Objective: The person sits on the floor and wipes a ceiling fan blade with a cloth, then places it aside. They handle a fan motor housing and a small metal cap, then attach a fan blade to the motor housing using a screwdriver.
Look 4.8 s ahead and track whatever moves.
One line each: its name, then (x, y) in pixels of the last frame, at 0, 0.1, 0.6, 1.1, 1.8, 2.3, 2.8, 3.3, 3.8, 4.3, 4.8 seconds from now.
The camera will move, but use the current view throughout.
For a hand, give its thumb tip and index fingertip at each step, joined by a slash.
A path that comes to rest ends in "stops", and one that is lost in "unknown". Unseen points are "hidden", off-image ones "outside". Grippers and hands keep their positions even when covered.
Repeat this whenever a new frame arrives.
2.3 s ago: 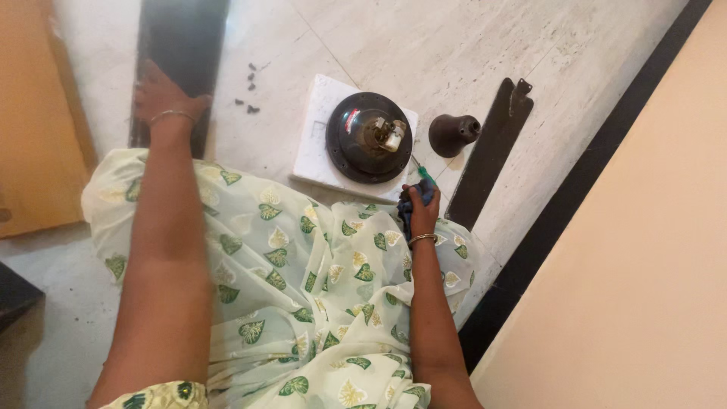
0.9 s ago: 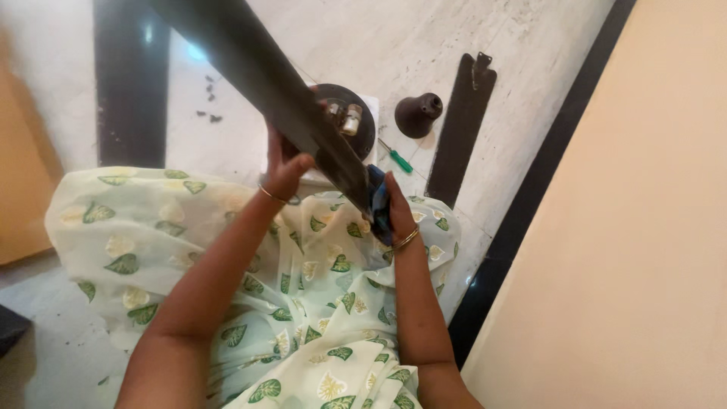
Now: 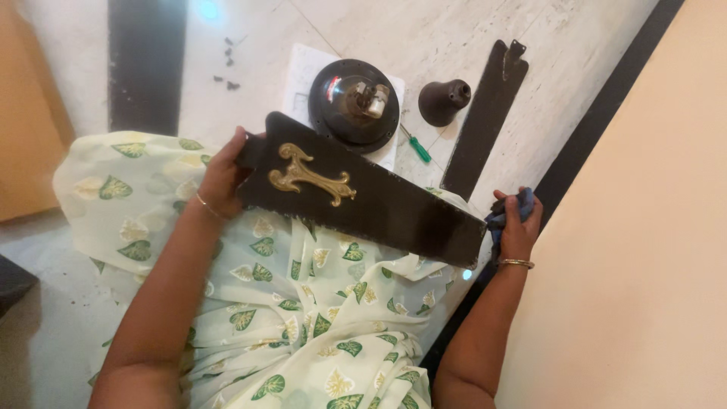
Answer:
dark brown fan blade with gold ornament: (363, 195) (359, 197) (380, 201) (367, 200) (375, 198) (371, 194) (369, 191) (372, 191) (369, 190) (366, 191) (355, 189)
dark blue cloth: (510, 211) (480, 200) (300, 164) (273, 160) (317, 165) (302, 166) (342, 185) (402, 198) (358, 185) (408, 205) (469, 219)
left hand: (237, 131)/(271, 139) (239, 133)/(279, 142) (248, 125)/(293, 135) (248, 128)/(289, 127) (245, 128)/(290, 129) (251, 132)/(288, 127) (248, 133)/(283, 129) (249, 134)/(281, 129) (243, 135)/(279, 130) (241, 136)/(276, 129) (214, 131)/(273, 127)
right hand: (513, 193)/(521, 186) (481, 191)/(482, 179) (306, 157)/(312, 115) (252, 165)/(271, 119) (301, 162)/(324, 121) (284, 156)/(292, 115) (331, 177)/(346, 140) (393, 187)/(413, 156) (329, 183)/(353, 143) (398, 197)/(427, 168) (474, 203)/(498, 195)

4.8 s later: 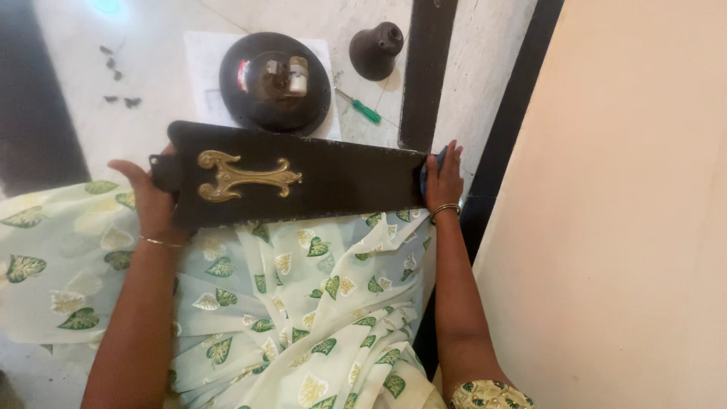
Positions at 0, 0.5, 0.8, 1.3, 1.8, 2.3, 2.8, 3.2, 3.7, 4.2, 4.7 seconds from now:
dark brown fan blade with gold ornament: (299, 177) (342, 187) (326, 189) (299, 191) (295, 191) (305, 194) stops
dark blue cloth: (431, 174) (507, 176) (517, 185) (473, 188) (314, 182) (191, 179) (171, 193) (193, 160) (223, 189) (258, 186) (330, 184)
left hand: (113, 160)/(186, 134) (119, 170)/(196, 132) (141, 161)/(157, 121) (139, 166)/(155, 120) (110, 157)/(175, 124) (121, 157)/(182, 127) (112, 158)/(189, 127) (92, 155)/(189, 129) (96, 152)/(187, 126) (159, 176)/(190, 129) (150, 172)/(194, 131)
right hand: (431, 156)/(455, 141) (535, 172)/(508, 174) (546, 177)/(513, 185) (508, 163)/(488, 173) (314, 140)/(296, 149) (192, 206)/(185, 161) (169, 227)/(150, 182) (187, 189)/(188, 135) (216, 209)/(223, 153) (237, 198)/(246, 147) (312, 187)/(328, 148)

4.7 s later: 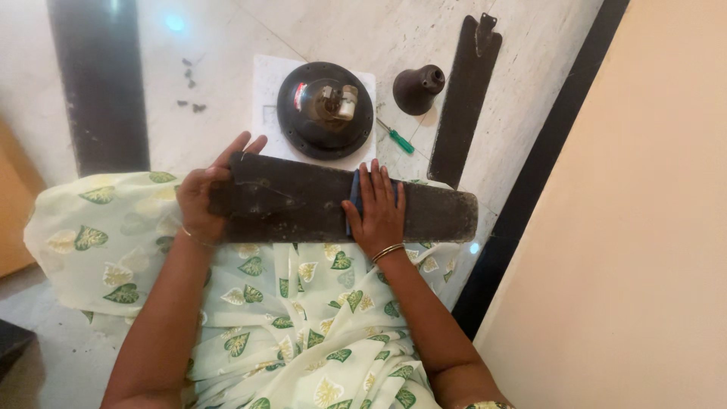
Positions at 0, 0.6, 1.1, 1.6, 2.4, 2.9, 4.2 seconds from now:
dark brown fan blade with gold ornament: (343, 203) (340, 205) (351, 206) (380, 144) (488, 86) (471, 94) (469, 100)
plain dark brown fan blade: (100, 75) (100, 75) (100, 75) (100, 75) (100, 75) (100, 75) (100, 51)
dark blue cloth: (362, 199) (450, 201) (480, 205) (470, 232) (470, 169) (444, 176) (402, 162)
left hand: (208, 166)/(249, 134) (229, 171)/(251, 135) (225, 166)/(258, 139) (224, 163)/(258, 136) (233, 164)/(258, 142) (239, 166)/(264, 143) (137, 112)/(55, 113)
right hand: (345, 200)/(365, 165) (442, 195)/(462, 182) (474, 195)/(482, 200) (485, 211)/(468, 208) (493, 157)/(486, 160) (455, 164)/(451, 168) (396, 155)/(413, 141)

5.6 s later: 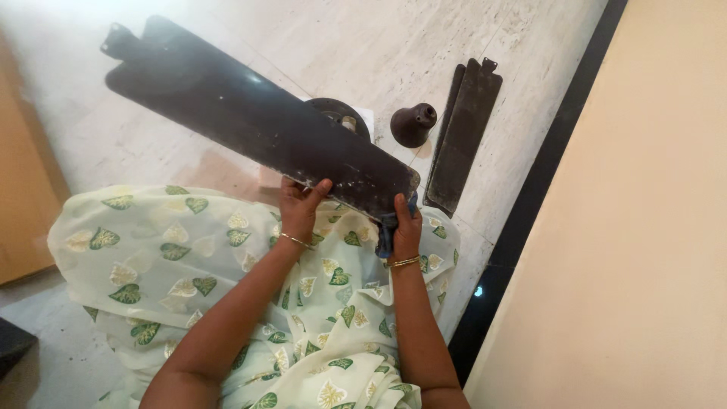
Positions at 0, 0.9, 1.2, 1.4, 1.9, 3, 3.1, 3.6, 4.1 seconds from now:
plain dark brown fan blade: (261, 123) (354, 205) (347, 210) (345, 210) (359, 214) (356, 212) stops
dark blue cloth: (390, 231) (483, 263) (503, 234) (457, 210) (247, 185) (245, 176) (246, 175) (296, 195) (301, 187)
left hand: (327, 183)/(311, 167) (224, 166)/(255, 161) (229, 171)/(258, 166) (221, 166)/(258, 166) (227, 170)/(259, 167) (211, 166)/(263, 165) (214, 167)/(263, 166) (223, 170)/(259, 162) (216, 170)/(258, 161)
right hand: (400, 197)/(394, 192) (489, 226)/(476, 225) (523, 214)/(506, 209) (467, 189)/(452, 182) (242, 209)/(237, 168) (232, 191)/(239, 150) (236, 187)/(246, 149) (287, 191)/(302, 155) (271, 198)/(290, 158)

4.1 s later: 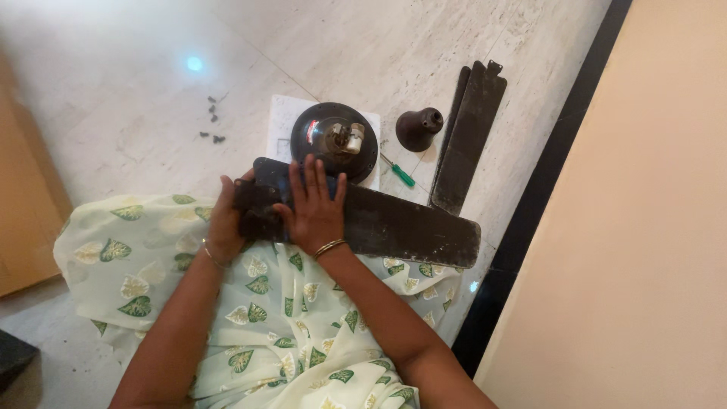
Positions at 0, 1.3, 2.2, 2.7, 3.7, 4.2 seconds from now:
plain dark brown fan blade: (359, 218) (355, 218) (361, 217) (377, 233) (365, 222) (372, 255)
dark blue cloth: (307, 191) (431, 226) (491, 234) (530, 256) (455, 212) (411, 217)
left hand: (222, 174)/(264, 164) (228, 177)/(267, 169) (208, 180)/(266, 165) (202, 174)/(253, 161) (273, 213)/(280, 174) (284, 216)/(291, 187)
right hand: (277, 202)/(296, 162) (427, 217)/(443, 199) (495, 230)/(484, 233) (565, 270)/(532, 258) (485, 192)/(457, 181) (436, 200)/(412, 192)

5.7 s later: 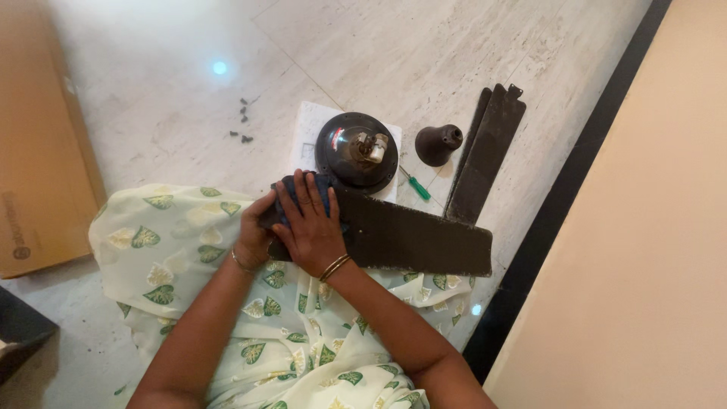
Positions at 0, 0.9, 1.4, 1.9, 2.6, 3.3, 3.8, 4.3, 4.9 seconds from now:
plain dark brown fan blade: (381, 233) (380, 229) (389, 228) (389, 245) (384, 238) (379, 238) (428, 180) (484, 169) (534, 142)
dark blue cloth: (304, 195) (296, 201) (319, 209) (338, 226) (414, 234) (489, 249) (480, 262) (486, 268) (494, 218)
left hand: (271, 193)/(299, 184) (261, 183)/(301, 177) (286, 194)/(310, 178) (288, 192)/(314, 184) (286, 192)/(309, 183) (282, 188)/(309, 182) (276, 183)/(307, 176) (276, 184)/(306, 177) (284, 188)/(310, 181)
right hand: (276, 222)/(282, 181) (273, 223)/(281, 183) (294, 229)/(308, 188) (316, 244)/(333, 202) (403, 241)/(427, 214) (491, 241)/(493, 244) (491, 252)/(474, 257) (496, 260)/(478, 264) (505, 210)/(509, 209)

